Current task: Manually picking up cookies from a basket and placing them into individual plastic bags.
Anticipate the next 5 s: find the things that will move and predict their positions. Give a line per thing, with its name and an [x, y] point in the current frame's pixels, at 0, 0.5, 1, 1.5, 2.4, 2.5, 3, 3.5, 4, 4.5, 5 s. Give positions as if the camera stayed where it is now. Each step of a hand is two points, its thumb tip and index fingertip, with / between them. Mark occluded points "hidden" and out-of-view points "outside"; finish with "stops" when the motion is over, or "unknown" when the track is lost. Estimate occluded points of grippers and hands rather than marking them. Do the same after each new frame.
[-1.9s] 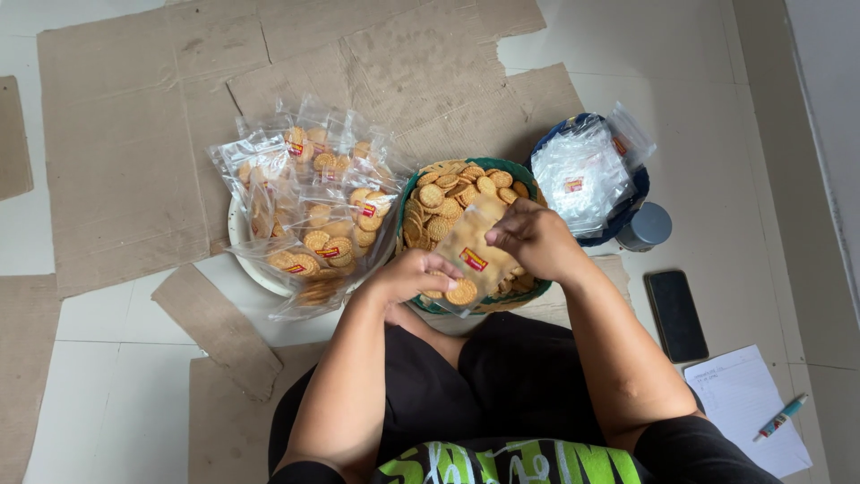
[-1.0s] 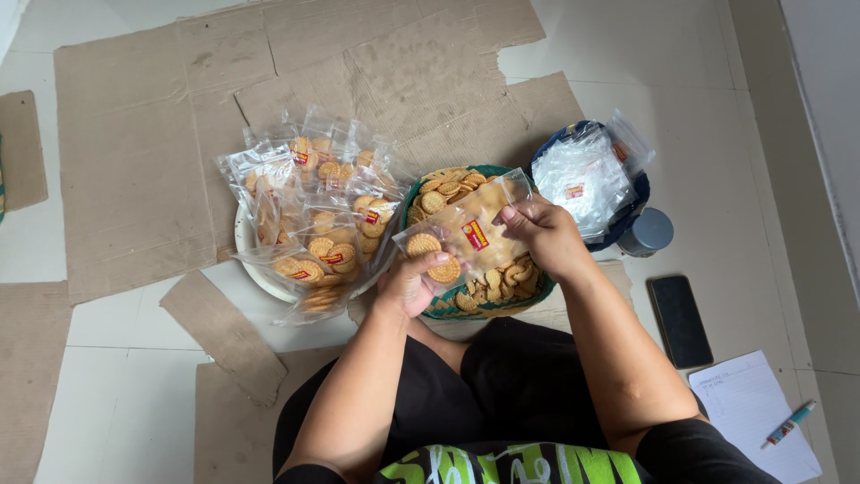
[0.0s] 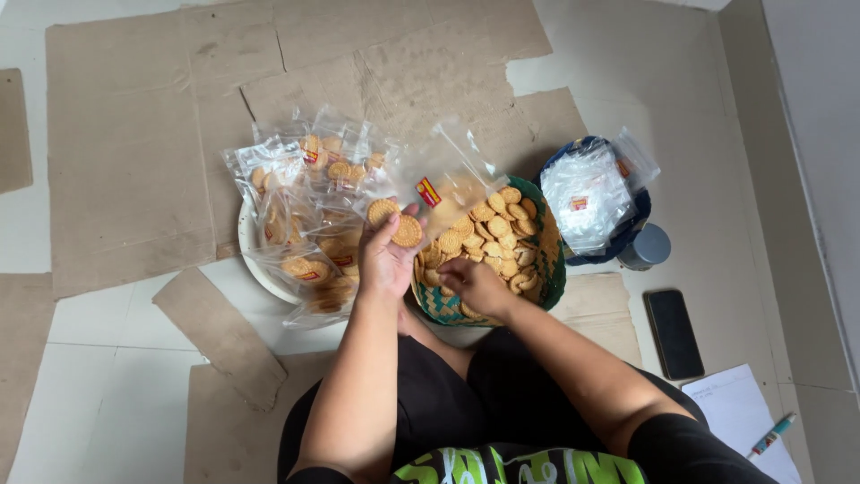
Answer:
clear plastic bag with red label and cookies: [433, 187] [456, 209] [444, 209] [445, 219] [464, 236] [464, 239] [474, 244] [479, 246] stops
round golden cookie: hidden hidden [494, 243] [553, 198] [503, 234] [501, 235] [473, 252] [468, 247] stops
left hand: [395, 214]/[391, 202] [418, 227]/[415, 212] [410, 226]/[406, 216] [408, 229]/[401, 221] [426, 240]/[425, 218] [427, 240]/[426, 218] [444, 245]/[441, 223] [449, 238]/[455, 228] [451, 235]/[455, 230] [456, 245]/[458, 238] [466, 254]/[459, 245]
right hand: [444, 279]/[441, 274] [423, 279]/[435, 282] [500, 255]/[497, 243] [562, 207]/[569, 190] [516, 226]/[512, 220] [508, 235]/[505, 217] [503, 269]/[501, 244] [510, 271]/[495, 250] [508, 268]/[492, 249] [513, 277]/[493, 254] [519, 275]/[495, 242]

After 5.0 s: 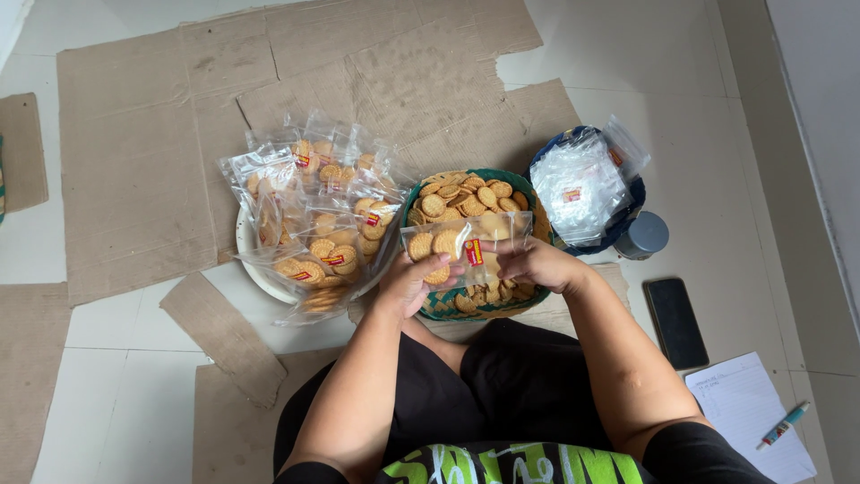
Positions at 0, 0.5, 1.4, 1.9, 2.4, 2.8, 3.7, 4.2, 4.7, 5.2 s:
clear plastic bag with red label and cookies: [466, 250] [408, 204] [424, 209] [432, 215] [443, 227] [446, 233] [458, 241] [459, 240] [460, 245] [463, 248]
round golden cookie: [447, 245] [387, 214] [399, 219] [408, 220] [420, 229] [421, 231] [439, 238] stops
round golden cookie: hidden hidden hidden [534, 213] [520, 201] [505, 217] [485, 245] [472, 246] [461, 258] [452, 262]
left hand: [448, 255]/[442, 246] [386, 223]/[391, 222] [398, 227]/[402, 226] [407, 229]/[407, 228] [418, 240]/[412, 237] [418, 241]/[413, 237] [438, 248]/[433, 242] stops
right hand: [504, 274]/[479, 242] [490, 246]/[484, 240] [457, 267]/[454, 260] [544, 211]/[548, 202] [530, 203]/[542, 196] [512, 215]/[521, 205] [488, 253]/[483, 226] [487, 257]/[484, 236] [490, 265]/[479, 243] [498, 275]/[479, 256]

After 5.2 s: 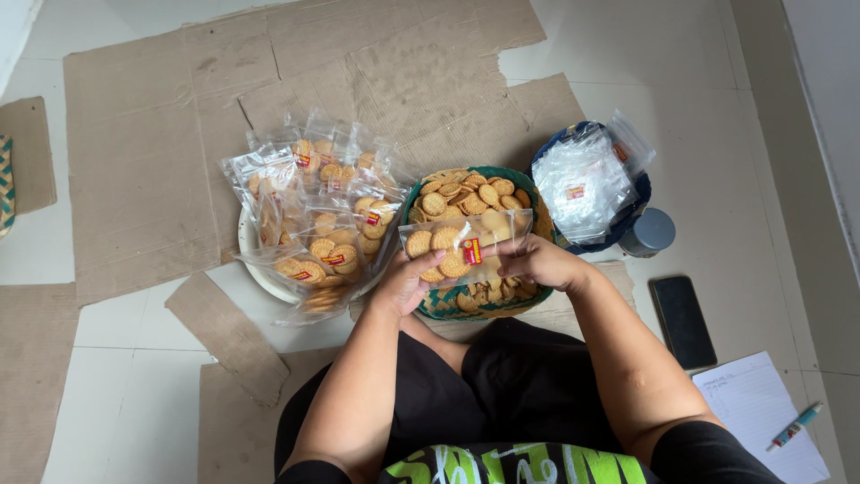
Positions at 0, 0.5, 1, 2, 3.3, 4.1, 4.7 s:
clear plastic bag with red label and cookies: [465, 249] [430, 213] [403, 196] [421, 205] [436, 229] [442, 236] [443, 235]
round golden cookie: [446, 241] [406, 215] [377, 206] [397, 211] [413, 227] [419, 232] [422, 232]
round golden cookie: [454, 263] [419, 234] [397, 220] [411, 228] [423, 246] [428, 252] [430, 250]
round golden cookie: hidden hidden hidden hidden [523, 201] [509, 218] [492, 229]
left hand: [446, 251]/[442, 242] [405, 225]/[401, 219] [380, 217]/[378, 212] [398, 224]/[393, 218] [415, 240]/[407, 234] [422, 245]/[412, 235] [422, 243]/[414, 235]
right hand: [501, 276]/[481, 256] [519, 219]/[514, 218] [445, 296]/[440, 290] [428, 298]/[427, 287] [530, 207]/[535, 194] [516, 215]/[521, 198] [503, 221]/[501, 212]

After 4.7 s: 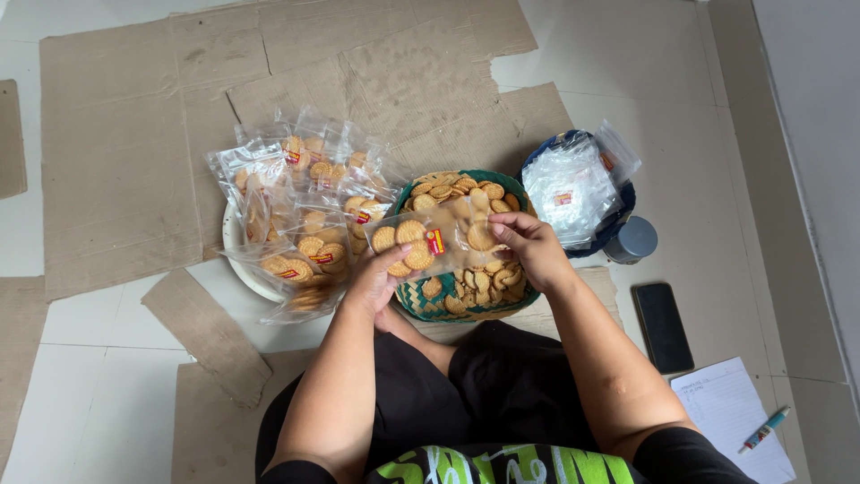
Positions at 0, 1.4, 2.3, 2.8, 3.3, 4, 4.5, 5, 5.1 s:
clear plastic bag with red label and cookies: [433, 239] [446, 254] [454, 257] [457, 256] [461, 254] [415, 208] [409, 204] stops
round golden cookie: [411, 235] [426, 245] [434, 247] [437, 249] [440, 249] [391, 215] [382, 213] stops
round golden cookie: [419, 254] [434, 266] [441, 271] [446, 271] [451, 272] [409, 229] [404, 228] stops
round golden cookie: [482, 235] [461, 256] [466, 263] [471, 260] [465, 249] [410, 202] [402, 199] stops
left hand: [410, 247]/[402, 238] [428, 253]/[419, 242] [433, 262]/[429, 247] [437, 265]/[434, 250] [441, 266]/[440, 254] [399, 230]/[396, 221] [389, 232]/[385, 225] stops
right hand: [493, 227]/[491, 219] [498, 259]/[492, 249] [501, 250]/[494, 251] [499, 254]/[489, 251] [488, 263]/[480, 240] [525, 211]/[520, 203] [423, 261]/[426, 244] [446, 263]/[445, 250] [447, 260]/[447, 247]

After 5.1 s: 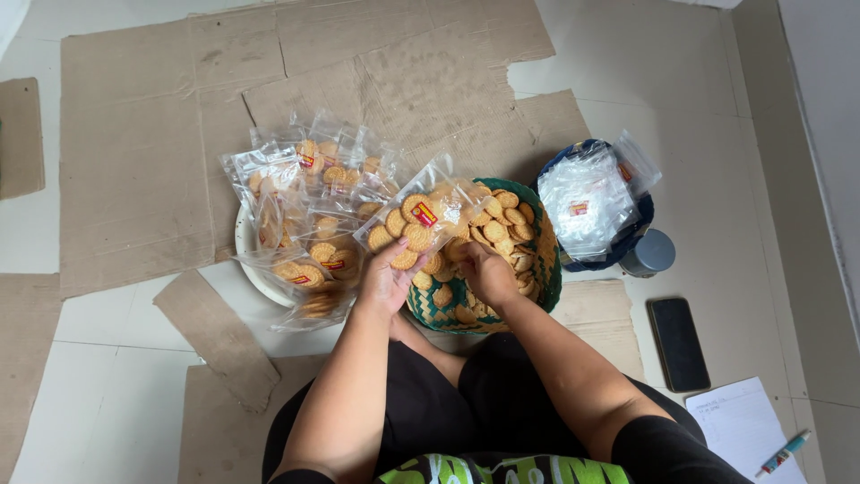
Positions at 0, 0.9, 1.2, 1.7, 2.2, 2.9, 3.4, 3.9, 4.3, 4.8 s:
clear plastic bag with red label and cookies: [422, 215] [439, 230] [445, 237] [448, 240] [455, 252] [459, 252] [462, 248] [455, 242] [414, 216] [425, 216]
round golden cookie: [398, 222] [411, 230] [418, 235] [421, 237] [430, 244] [438, 244] [439, 241] [432, 239] [387, 222] [397, 220]
round golden cookie: [418, 237] [428, 252] [434, 258] [436, 261] [442, 268] [449, 268] [453, 266] [443, 261] [407, 240] [416, 239]
round golden cookie: [418, 210] [435, 225] [442, 233] [446, 235] [456, 244] [462, 245] [463, 241] [454, 237] [406, 215] [417, 212]
round golden cookie: [458, 250] [544, 205] [529, 213] [521, 226] [502, 254] [487, 260] [483, 257] [469, 249] [426, 220] [437, 217]
left hand: [406, 240]/[401, 233] [417, 250]/[413, 242] [424, 254]/[418, 246] [425, 257]/[418, 247] [433, 262]/[425, 249] [443, 264]/[434, 249] [446, 262]/[437, 248] [435, 253]/[428, 239] [395, 237]/[390, 228] [403, 236]/[397, 227]
right hand: [461, 266]/[462, 253] [549, 211]/[555, 204] [534, 219]/[549, 208] [525, 227]/[537, 216] [509, 238]/[506, 239] [488, 265]/[486, 258] [489, 253]/[491, 245] [504, 244]/[502, 233] [508, 254]/[505, 247] [461, 295]/[460, 283]

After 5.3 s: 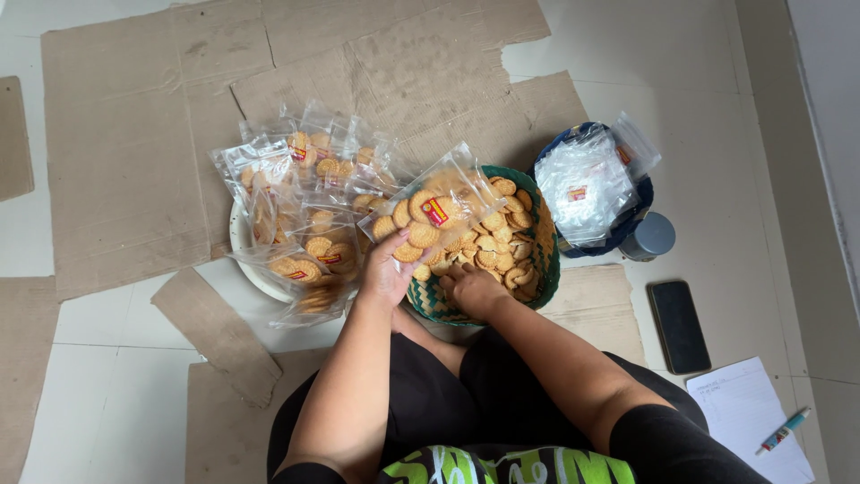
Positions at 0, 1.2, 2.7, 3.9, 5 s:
clear plastic bag with red label and cookies: [431, 210] [456, 235] [497, 291] [471, 300] [459, 283]
round golden cookie: [403, 214] [428, 232] [471, 295] hidden hidden
round golden cookie: [422, 234] [440, 255] [488, 315] [477, 320] [469, 302]
round golden cookie: [425, 206] [449, 230] hidden hidden hidden
round golden cookie: [445, 212] [464, 242] hidden hidden hidden
round golden cookie: hidden [523, 216] [535, 268] hidden hidden
left hand: [407, 230]/[402, 222] [429, 242]/[423, 238] [438, 278]/[468, 279] [483, 306]/[480, 277] [456, 256]/[455, 251]
right hand: [448, 299]/[447, 283] [525, 212]/[535, 204] [549, 281]/[545, 267] [494, 271]/[491, 260] [496, 248]/[500, 220]

